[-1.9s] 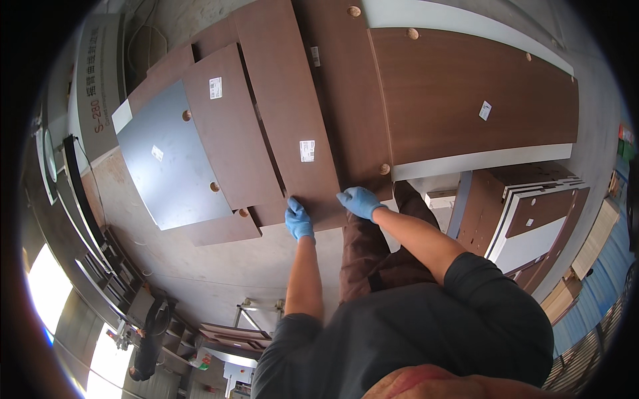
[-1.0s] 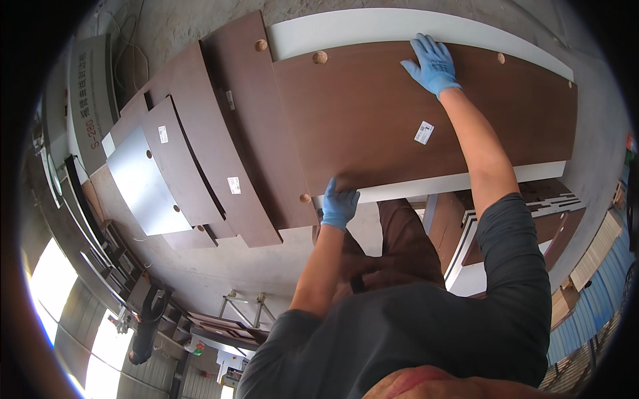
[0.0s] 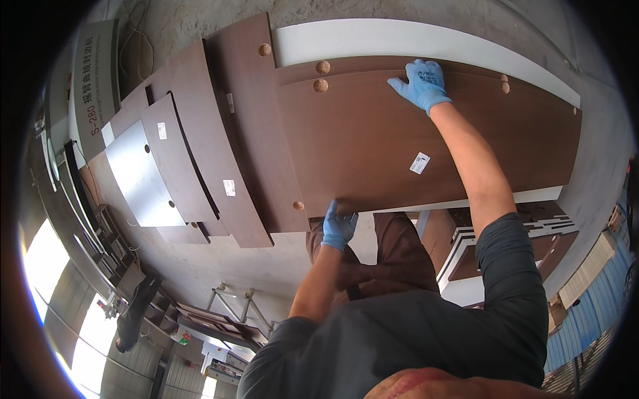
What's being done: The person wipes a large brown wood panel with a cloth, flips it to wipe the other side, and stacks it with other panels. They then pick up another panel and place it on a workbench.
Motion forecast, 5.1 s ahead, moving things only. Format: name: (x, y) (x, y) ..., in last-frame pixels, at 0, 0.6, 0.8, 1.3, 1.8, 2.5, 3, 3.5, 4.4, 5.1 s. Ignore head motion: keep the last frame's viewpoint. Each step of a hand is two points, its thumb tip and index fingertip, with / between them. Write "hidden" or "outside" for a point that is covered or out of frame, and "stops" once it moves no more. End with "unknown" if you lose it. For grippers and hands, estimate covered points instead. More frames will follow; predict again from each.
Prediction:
large brown wood panel: (429, 138) (437, 154) (442, 153) (444, 157) (402, 161) (345, 180) (330, 184) (327, 186) (201, 299) (252, 347)
left hand: (333, 201)/(344, 199) (325, 223)/(331, 215) (334, 231)/(330, 220) (319, 247)/(333, 231) (259, 260)/(271, 243) (266, 250)/(274, 239) (298, 242)/(318, 223) (299, 252)/(321, 225) (210, 337)/(214, 317) (289, 351)/(285, 341)
right hand: (393, 80)/(412, 75) (395, 65)/(420, 75) (404, 63)/(419, 64) (474, 69)/(487, 75) (413, 56)/(440, 61) (343, 113)/(372, 108) (359, 101)/(382, 98) (385, 96)/(414, 95) (182, 150)/(234, 115) (187, 300)/(184, 277)

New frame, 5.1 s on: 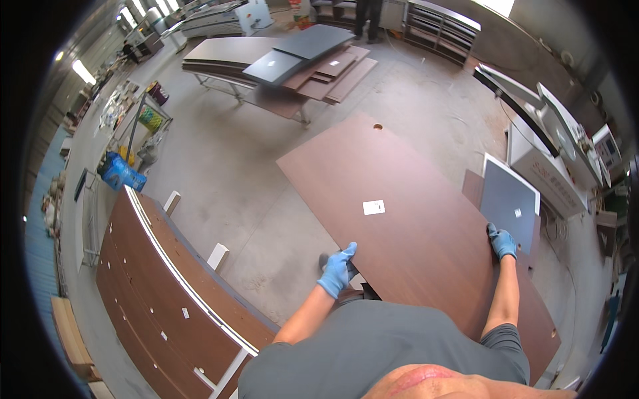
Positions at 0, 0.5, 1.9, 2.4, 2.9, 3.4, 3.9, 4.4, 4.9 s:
large brown wood panel: (419, 234) (313, 161) (162, 106) (139, 117) (119, 128) (109, 141) (95, 165) (89, 171) (87, 169)
left hand: (352, 242)/(361, 242) (253, 188)/(264, 187) (150, 133)/(155, 134) (132, 143)/(135, 144) (110, 155)/(113, 156) (100, 168)/(102, 169) (89, 186)/(91, 187) (82, 187)/(84, 187) (82, 181)/(83, 182)
right hand: (489, 223)/(494, 239) (380, 121)/(400, 133) (179, 71)/(190, 67) (143, 93)/(151, 88) (122, 109)/(129, 105) (110, 124)/(116, 121) (100, 143)/(106, 140) (95, 151)/(100, 150) (92, 152)/(96, 152)

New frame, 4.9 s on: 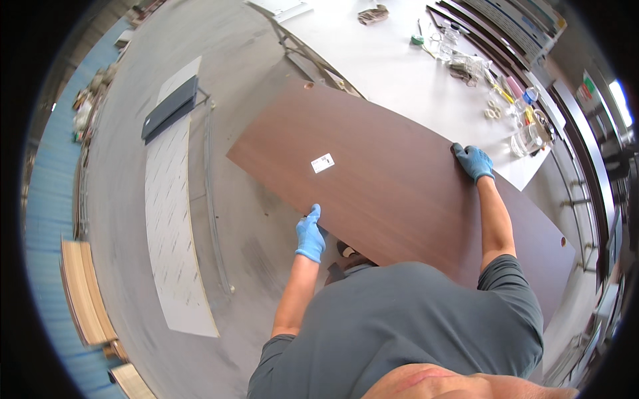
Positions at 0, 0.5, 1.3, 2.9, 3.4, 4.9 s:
large brown wood panel: (401, 190) (382, 130) (373, 97) (415, 97) stops
small white plastic ring cap: hidden hidden hidden (492, 82) (488, 118) (501, 190)
left hand: (315, 203)/(317, 202) (307, 117)/(309, 120) (314, 77)/(316, 84) (427, 74)/(424, 82) (412, 67)/(411, 57) (398, 70)/(396, 57)
right hand: (454, 144)/(465, 156) (438, 106)/(448, 123) (420, 71)/(429, 85) (451, 53)/(469, 67) (492, 115)/(494, 125) (503, 182)/(519, 203)

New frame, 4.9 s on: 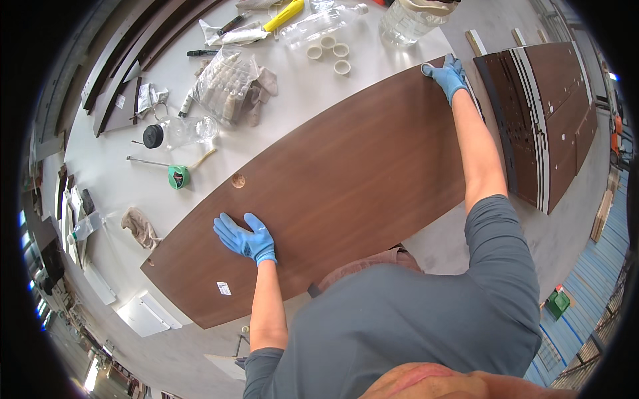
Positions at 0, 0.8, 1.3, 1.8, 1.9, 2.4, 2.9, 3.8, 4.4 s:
small white plastic ring cap: (342, 68) (342, 68) (335, 71) (234, 183) stops
small white plastic ring cap: (341, 50) (341, 50) (341, 50) (341, 50) (341, 50) (341, 50) (351, 44) (162, 256) hidden
left hand: (248, 214)/(222, 215) (248, 214)/(222, 214) (251, 212)/(224, 212) (254, 211)/(226, 211) (254, 210)/(226, 211) (253, 210)/(226, 211) (254, 210)/(226, 211) (197, 276)/(183, 280) (199, 276)/(185, 279)
right hand: (423, 67)/(450, 54) (426, 67)/(452, 50) (333, 67)/(344, 66) (242, 172)/(241, 165) (241, 173)/(240, 164) (240, 169)/(238, 154) (350, 42)/(362, 37) (161, 253)/(162, 247) (157, 243)/(153, 233)

